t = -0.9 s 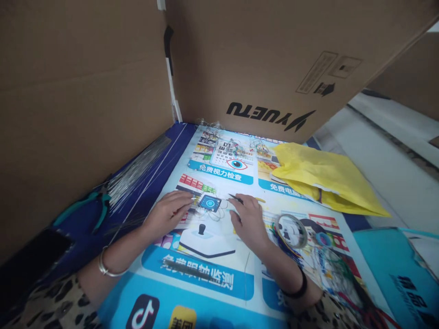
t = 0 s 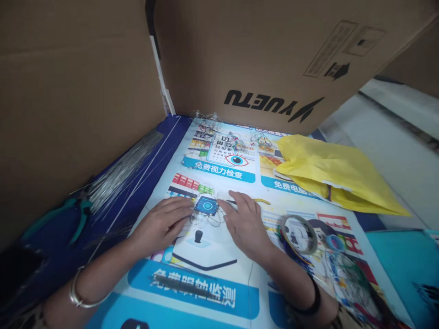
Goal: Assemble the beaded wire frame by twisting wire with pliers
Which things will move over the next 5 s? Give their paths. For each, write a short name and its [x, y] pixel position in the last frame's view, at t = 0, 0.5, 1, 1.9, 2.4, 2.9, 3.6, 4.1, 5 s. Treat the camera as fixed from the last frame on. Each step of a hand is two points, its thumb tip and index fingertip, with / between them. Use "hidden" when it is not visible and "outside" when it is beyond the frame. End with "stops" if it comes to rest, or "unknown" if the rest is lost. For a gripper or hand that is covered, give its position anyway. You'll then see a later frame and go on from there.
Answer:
right hand: [229, 216]/[219, 202] [228, 216]/[222, 202] [231, 212]/[226, 200] [227, 228]/[220, 224] [217, 255]/[216, 261] [232, 175]/[231, 173] [235, 175]/[230, 172] [237, 169]/[230, 167] [238, 166]/[234, 163]

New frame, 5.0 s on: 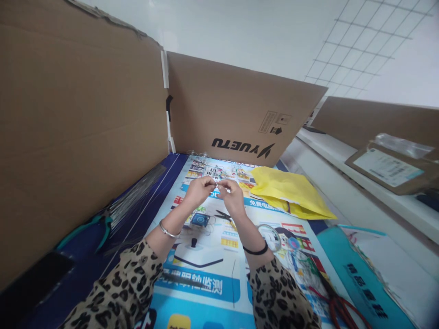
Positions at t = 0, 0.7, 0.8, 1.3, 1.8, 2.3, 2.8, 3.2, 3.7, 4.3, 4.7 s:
yellow-handled needle-nose pliers: [229, 218] [229, 218] [229, 218] [231, 219] [228, 207] [232, 196] [237, 197] [236, 199] [235, 199] [234, 201] [238, 203]
short thin silver wire piece: [217, 184] [217, 184] [217, 183] [209, 173] [211, 175] [213, 177] [214, 181] [214, 184] [215, 186] stops
left hand: [214, 187]/[215, 188] [216, 187]/[215, 190] [216, 187]/[215, 189] [209, 176]/[208, 178] [210, 176]/[204, 178] [211, 175]/[204, 179] [212, 174]/[207, 178] [214, 177]/[209, 180] [215, 177]/[210, 181] [219, 177]/[213, 182] [220, 180]/[215, 186]
right hand: [220, 186]/[218, 185] [220, 186]/[218, 185] [221, 186]/[218, 184] [234, 230]/[231, 215] [230, 216]/[229, 208] [228, 200]/[232, 198] [234, 198]/[240, 190] [235, 199]/[238, 191] [236, 199]/[237, 193] [235, 202]/[236, 197] [236, 206]/[242, 204]

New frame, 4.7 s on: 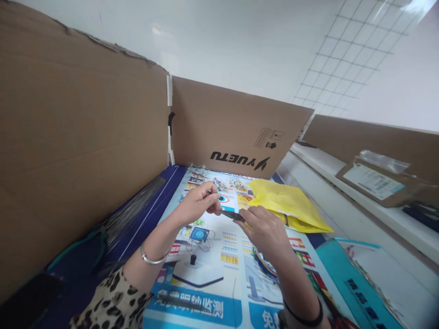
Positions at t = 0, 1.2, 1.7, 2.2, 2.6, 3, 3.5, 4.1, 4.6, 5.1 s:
yellow-handled needle-nose pliers: [238, 218] [227, 219] [227, 219] [227, 218] [228, 221] [230, 223] [237, 210] [233, 213] [231, 214] [222, 223]
short thin silver wire piece: [218, 200] [216, 203] [216, 204] [217, 203] [218, 202] [219, 203] [219, 199] [215, 198] [215, 201] [197, 202]
left hand: [220, 195]/[216, 200] [217, 196]/[213, 200] [219, 198]/[215, 202] [220, 197]/[214, 200] [222, 197]/[216, 201] [223, 200]/[218, 204] [218, 198]/[216, 202] [215, 201]/[214, 204] [216, 205]/[213, 207] [195, 203]/[196, 206]
right hand: [236, 221]/[241, 218] [233, 217]/[234, 212] [234, 217]/[232, 212] [229, 219]/[231, 213] [227, 223]/[229, 217] [228, 226]/[230, 221] [235, 215]/[239, 208] [230, 214]/[231, 211] [225, 216]/[226, 215] [218, 224]/[220, 221]

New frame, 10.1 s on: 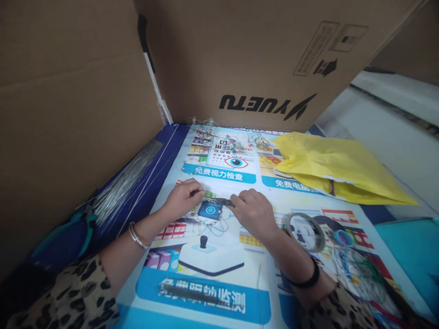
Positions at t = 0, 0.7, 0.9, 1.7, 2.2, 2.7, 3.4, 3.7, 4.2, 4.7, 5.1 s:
left hand: [203, 192]/[200, 198] [201, 192]/[200, 197] [201, 192]/[200, 196] [208, 194]/[210, 194] [211, 196]/[212, 198] [210, 195]/[209, 199] [211, 195]/[211, 198] [212, 196]/[211, 199] [210, 197]/[210, 199] stops

